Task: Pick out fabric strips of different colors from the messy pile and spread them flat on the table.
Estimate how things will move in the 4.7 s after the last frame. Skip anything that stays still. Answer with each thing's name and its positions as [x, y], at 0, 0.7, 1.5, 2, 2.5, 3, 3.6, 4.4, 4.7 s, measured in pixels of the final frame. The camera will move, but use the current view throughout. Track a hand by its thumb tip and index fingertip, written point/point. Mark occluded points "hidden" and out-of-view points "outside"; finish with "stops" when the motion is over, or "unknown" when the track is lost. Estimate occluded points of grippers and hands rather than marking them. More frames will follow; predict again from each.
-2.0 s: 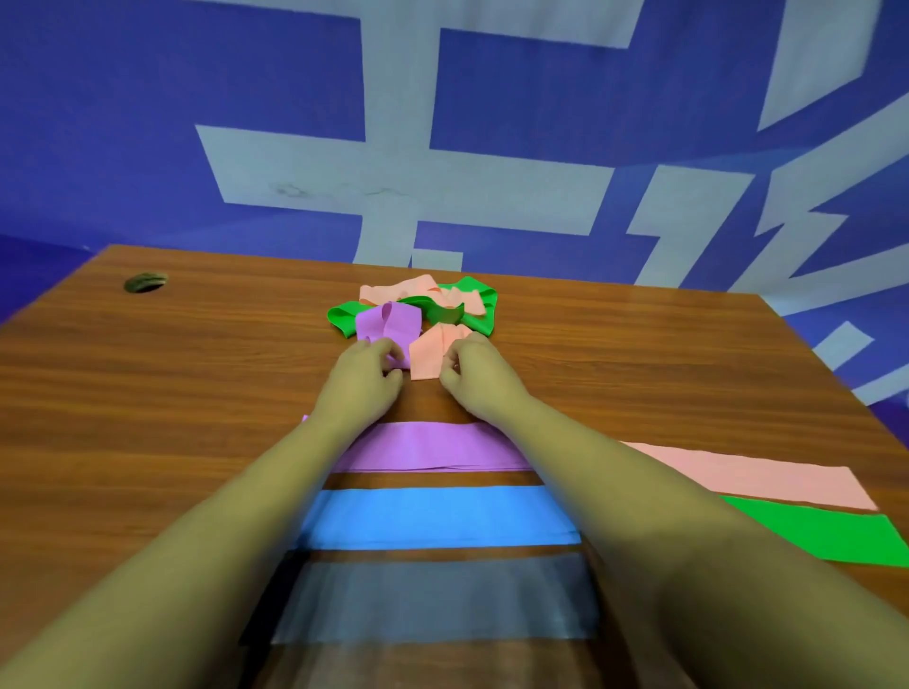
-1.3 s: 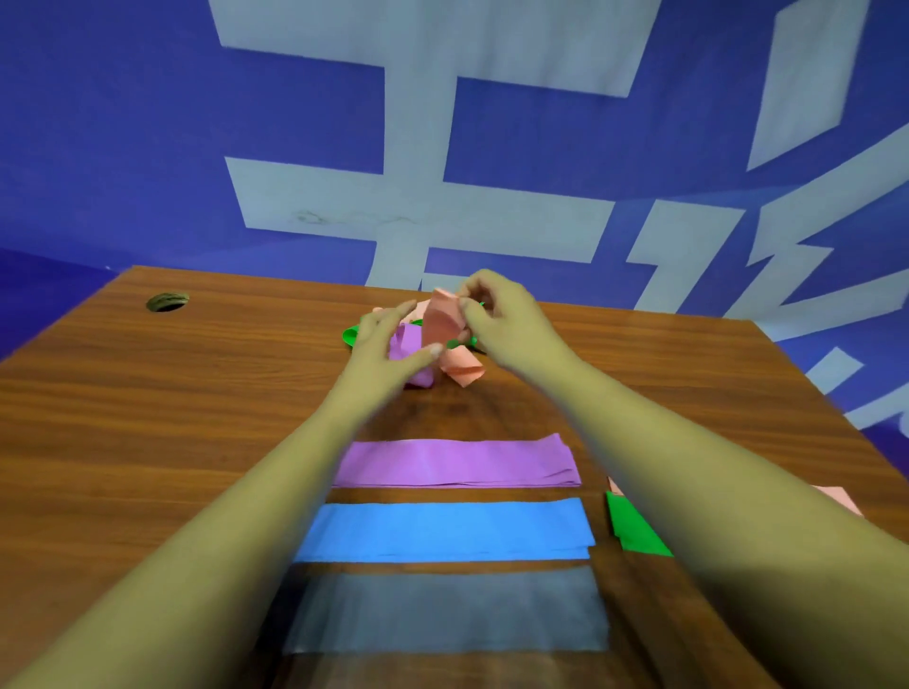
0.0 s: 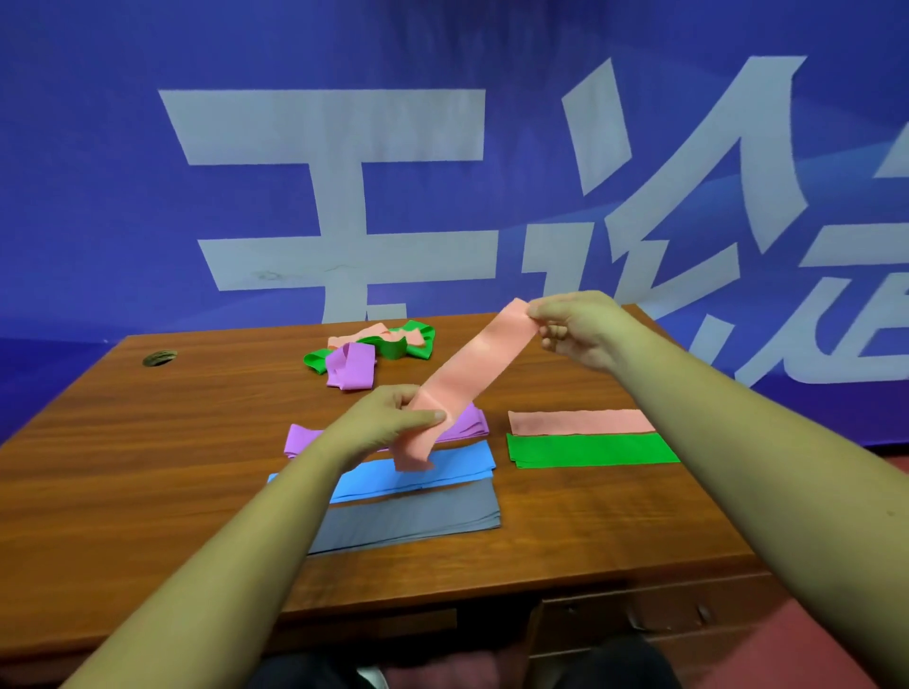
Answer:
pink fabric strip: [466, 375] [597, 407] [609, 412] [607, 413] [603, 401] [535, 408] stops
purple fabric strip: [351, 365] [351, 365] [351, 365] [351, 365] [351, 365] [351, 365] [355, 359] [372, 325] [387, 335]
left hand: [445, 416]/[447, 409] [494, 413]/[491, 415] [513, 411]/[508, 415] [509, 410]/[502, 411] [514, 399]/[504, 388] [396, 370]/[386, 356] [348, 371]/[342, 368] [357, 336]/[352, 335] [358, 298]/[350, 283]
right hand: [529, 316]/[527, 316] [679, 383]/[675, 380] [682, 405]/[687, 413] [680, 405]/[681, 409] [675, 401]/[678, 400] [503, 364]/[506, 354] [364, 376]/[369, 379] [380, 259]/[383, 260] [403, 255]/[404, 252]

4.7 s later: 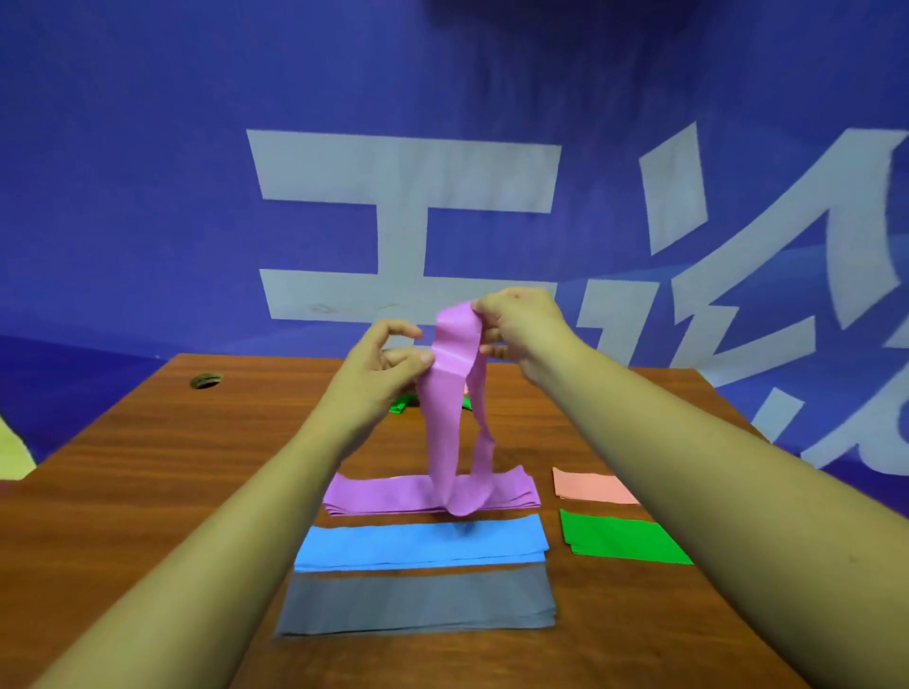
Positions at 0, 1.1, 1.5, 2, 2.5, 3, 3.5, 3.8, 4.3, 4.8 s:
purple fabric strip: [452, 398] [466, 417] [452, 419] [457, 438] [430, 472] [426, 487] [433, 490] stops
green fabric strip: [408, 403] [408, 403] [408, 403] [408, 403] [408, 403] [408, 403] [408, 403] [408, 403] [417, 406] [446, 393]
left hand: [427, 357]/[422, 341] [443, 328]/[449, 337] [449, 454]/[457, 449] [363, 481]/[364, 473] [332, 476]/[323, 459] [335, 490]/[328, 477] [343, 445]/[340, 439] [378, 411]/[382, 400] [405, 414]/[403, 391] [437, 348]/[452, 349]
right hand: [476, 314]/[479, 312] [454, 323]/[458, 329] [498, 301]/[492, 311] [552, 367]/[547, 372] [523, 452]/[527, 456] [518, 467]/[521, 470] [490, 426]/[493, 419] [442, 406]/[442, 385] [446, 400]/[444, 398] [459, 337]/[457, 336]

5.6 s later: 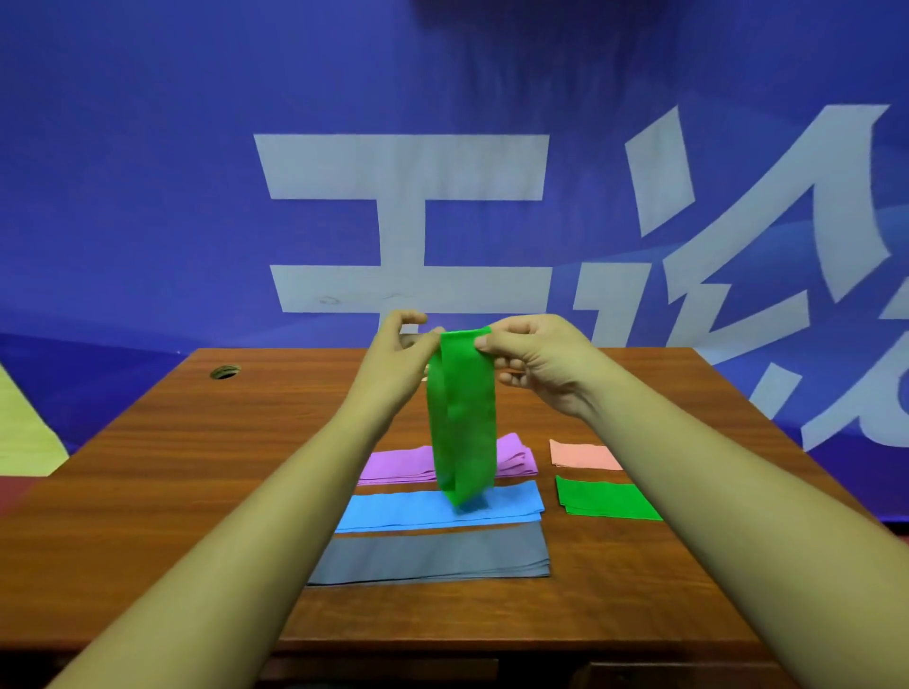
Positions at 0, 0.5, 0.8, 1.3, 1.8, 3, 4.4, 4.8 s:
green fabric strip: [463, 415] [489, 425] [491, 427] [504, 427] [531, 431] [647, 490] [650, 505] [650, 505]
left hand: [444, 328]/[441, 322] [477, 328]/[484, 332] [486, 338]/[484, 346] [529, 377]/[512, 327] [560, 424]/[551, 399] [551, 478]/[555, 459] [434, 396]/[434, 390] [445, 386]/[447, 382]
right hand: [474, 344]/[476, 344] [496, 322]/[501, 321] [500, 321]/[499, 326] [510, 328]/[513, 327] [586, 361]/[583, 354] [770, 469]/[771, 477] [501, 389]/[507, 380] [468, 385]/[468, 384]

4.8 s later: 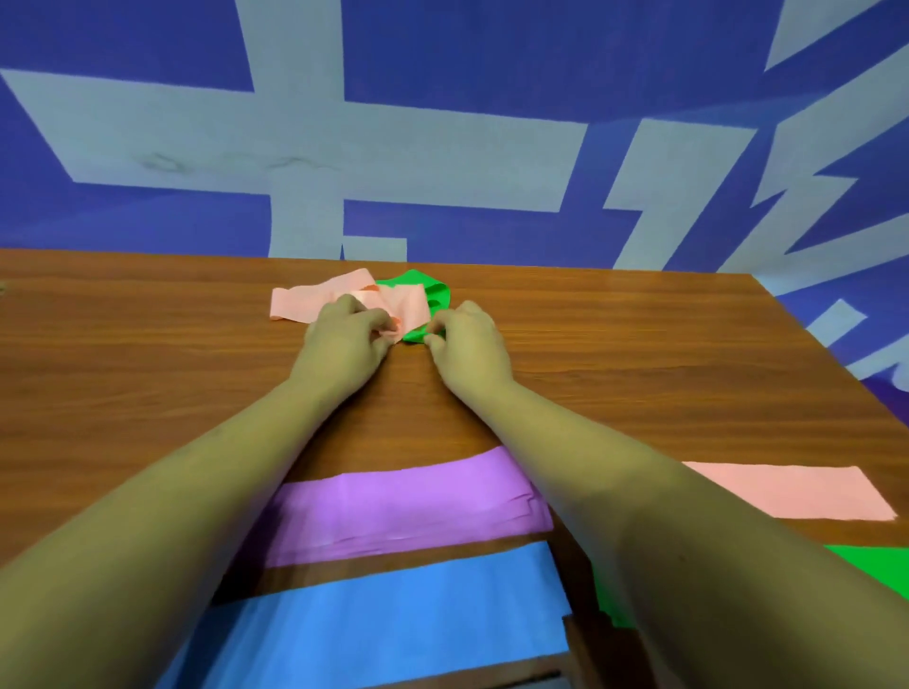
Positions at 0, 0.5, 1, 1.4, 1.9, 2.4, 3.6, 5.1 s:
green fabric strip: [429, 298] [452, 273] [623, 330] hidden hidden hidden outside outside
pink fabric strip: [358, 297] [379, 314] [412, 422] stops
left hand: [389, 336]/[392, 327] [367, 347]/[359, 319] [674, 263]/[595, 220] unknown
right hand: [429, 336]/[428, 332] [492, 217]/[490, 221] outside unknown

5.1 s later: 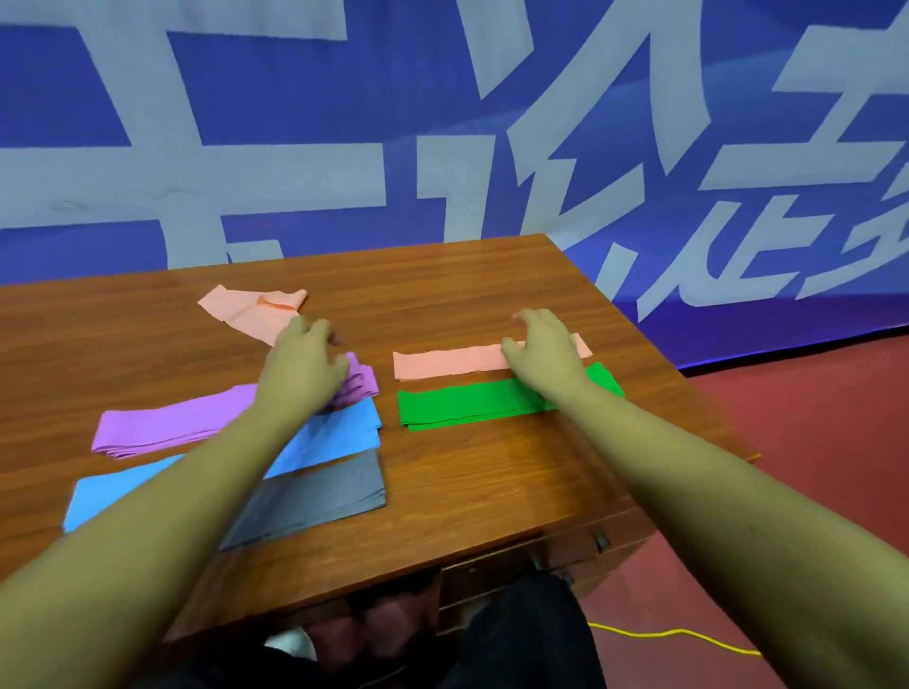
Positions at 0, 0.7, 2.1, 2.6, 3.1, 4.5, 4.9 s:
pink fabric strip: [256, 310] [245, 304] [213, 304] [264, 291] [256, 291] [312, 273] [396, 303]
left hand: [335, 359]/[330, 345] [281, 349]/[280, 342] [306, 338]/[326, 316] [265, 334]/[295, 332] [209, 222]/[236, 220] [326, 361]/[341, 363] [320, 374]/[331, 368]
right hand: [506, 339]/[514, 318] [303, 338]/[314, 336] [209, 97]/[230, 100] [344, 132]/[354, 135] [413, 197]/[414, 230] [394, 118]/[387, 122] [518, 215]/[514, 218]

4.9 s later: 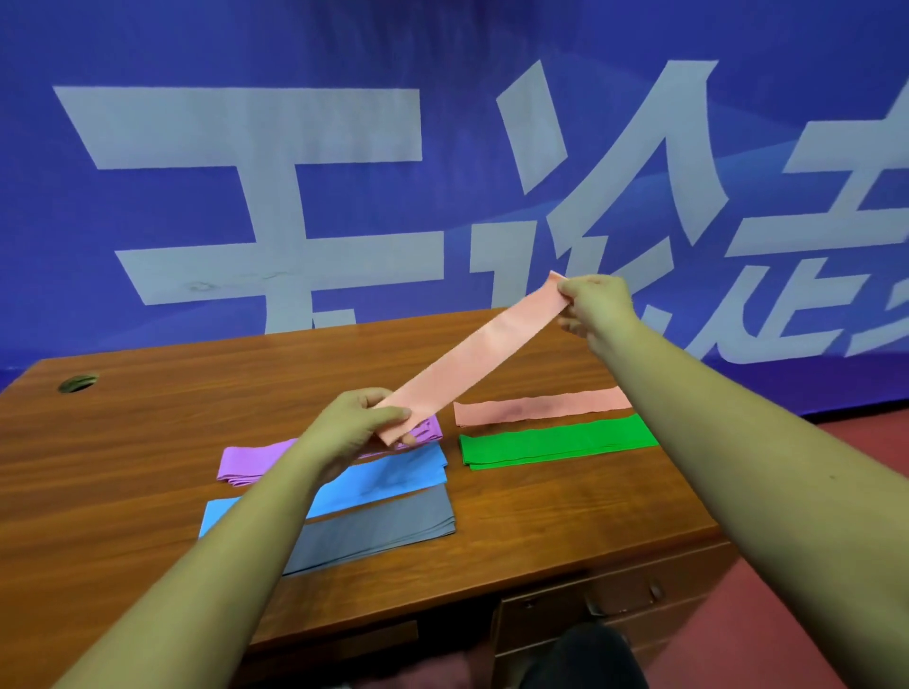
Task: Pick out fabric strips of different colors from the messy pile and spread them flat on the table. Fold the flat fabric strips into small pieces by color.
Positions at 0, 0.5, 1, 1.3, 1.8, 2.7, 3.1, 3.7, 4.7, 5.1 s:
green fabric strip: [561, 440] [561, 440] [561, 440] [561, 440] [561, 440] [568, 438] [595, 429] [549, 422] [551, 431] [554, 421]
pink fabric strip: [476, 357] [526, 400] [539, 400] [540, 400] [549, 396] stops
stack of green fabric strips: hidden hidden hidden hidden hidden [569, 441] [601, 430] [551, 424] [554, 435] [558, 425]
left hand: [407, 415]/[415, 410] [435, 398]/[436, 386] [453, 397]/[457, 396] [462, 404]/[447, 393] [480, 442]/[466, 428] [485, 450]/[482, 435] [534, 421]/[515, 399] [551, 451]/[548, 418] [556, 440]/[545, 418] [575, 455]/[544, 400]
right hand: [563, 288]/[560, 290] [612, 381]/[616, 382] [608, 392]/[611, 394] [607, 390]/[620, 373] [525, 457]/[523, 440] [528, 468]/[525, 442] [533, 408]/[521, 424] [548, 430]/[544, 426] [557, 408]/[558, 414] [557, 411]/[559, 405]

